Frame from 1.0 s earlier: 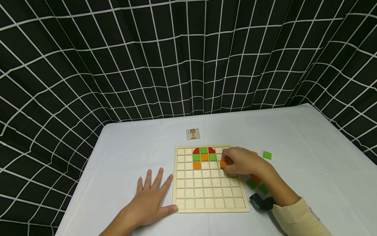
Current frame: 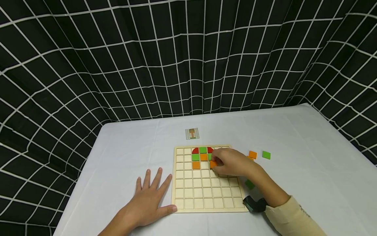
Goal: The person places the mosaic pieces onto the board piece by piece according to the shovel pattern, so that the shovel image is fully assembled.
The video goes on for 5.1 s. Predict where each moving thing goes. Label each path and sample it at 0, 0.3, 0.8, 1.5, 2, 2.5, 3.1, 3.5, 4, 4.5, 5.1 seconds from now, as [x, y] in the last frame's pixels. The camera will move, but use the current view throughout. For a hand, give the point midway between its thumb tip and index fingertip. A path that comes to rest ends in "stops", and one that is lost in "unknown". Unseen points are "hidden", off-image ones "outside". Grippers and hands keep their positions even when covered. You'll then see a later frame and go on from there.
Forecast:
orange square tile: [213, 165] [211, 164] [206, 164] stops
orange square tile: [253, 155] [253, 155] [253, 155] [253, 155] [253, 155] [253, 155] [249, 154] [248, 154] [247, 154] [243, 155] [238, 157]
right hand: [218, 167] [216, 166] [211, 166] [209, 168] [226, 157] [255, 155] [252, 157] [251, 158] [249, 157] [247, 158] [241, 160]

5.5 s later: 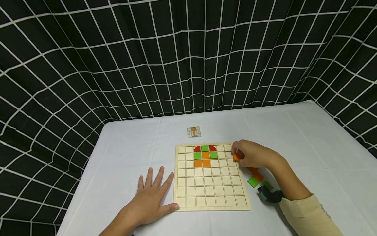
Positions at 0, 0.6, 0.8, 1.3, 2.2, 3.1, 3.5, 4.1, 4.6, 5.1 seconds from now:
orange square tile: [237, 157] [231, 160] [228, 160] [225, 163] [217, 164] stops
right hand: [239, 160] [234, 162] [233, 164] [229, 164] [222, 165] [226, 170] [224, 169] [239, 162] [251, 167] [252, 170]

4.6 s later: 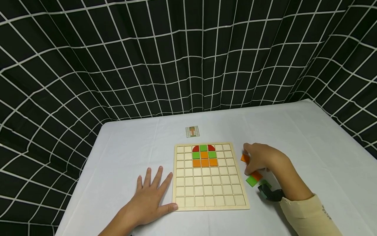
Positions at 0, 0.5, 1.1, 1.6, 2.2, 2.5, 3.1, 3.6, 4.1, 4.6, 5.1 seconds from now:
orange square tile: [244, 159] [244, 157] [240, 157] [240, 158] [239, 158] [236, 159] [231, 162] [227, 164] [223, 167] [219, 168] [216, 169]
right hand: [250, 166] [250, 169] [243, 162] [243, 160] [243, 160] [240, 162] [236, 164] [232, 167] [227, 169] [223, 171] [221, 172]

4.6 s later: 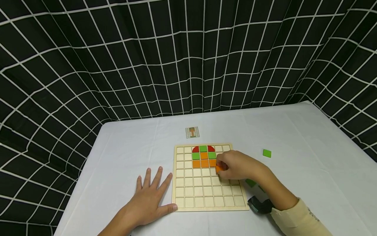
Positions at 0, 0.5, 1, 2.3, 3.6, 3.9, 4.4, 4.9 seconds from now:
orange square tile: [219, 169] [216, 169] [212, 171] [206, 172] stops
right hand: [223, 172] [221, 172] [218, 174] [220, 180] [211, 180] [215, 178] [241, 173] [255, 174]

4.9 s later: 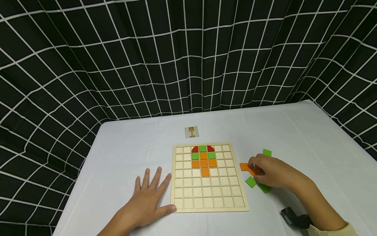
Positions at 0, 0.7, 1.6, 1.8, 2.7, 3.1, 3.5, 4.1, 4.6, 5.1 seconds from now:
orange square tile: [253, 172] [253, 171] [249, 173] [247, 175] [241, 179] [238, 182] [237, 184] [235, 185] [224, 184] [215, 182]
right hand: [255, 175] [256, 174] [254, 175] [253, 176] [246, 182] [243, 185] [241, 187] [239, 188] [229, 187] [220, 184]

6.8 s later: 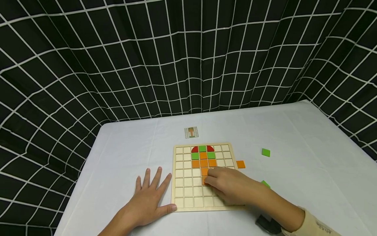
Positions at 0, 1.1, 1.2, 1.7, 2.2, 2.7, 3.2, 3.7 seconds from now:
orange square tile: [240, 165] [242, 167] [248, 169] [248, 172] [248, 173] [241, 178] [233, 185] [218, 190]
right hand: [213, 186] [246, 172] [248, 176] [250, 177] [252, 176] [245, 181] [237, 188] [223, 192]

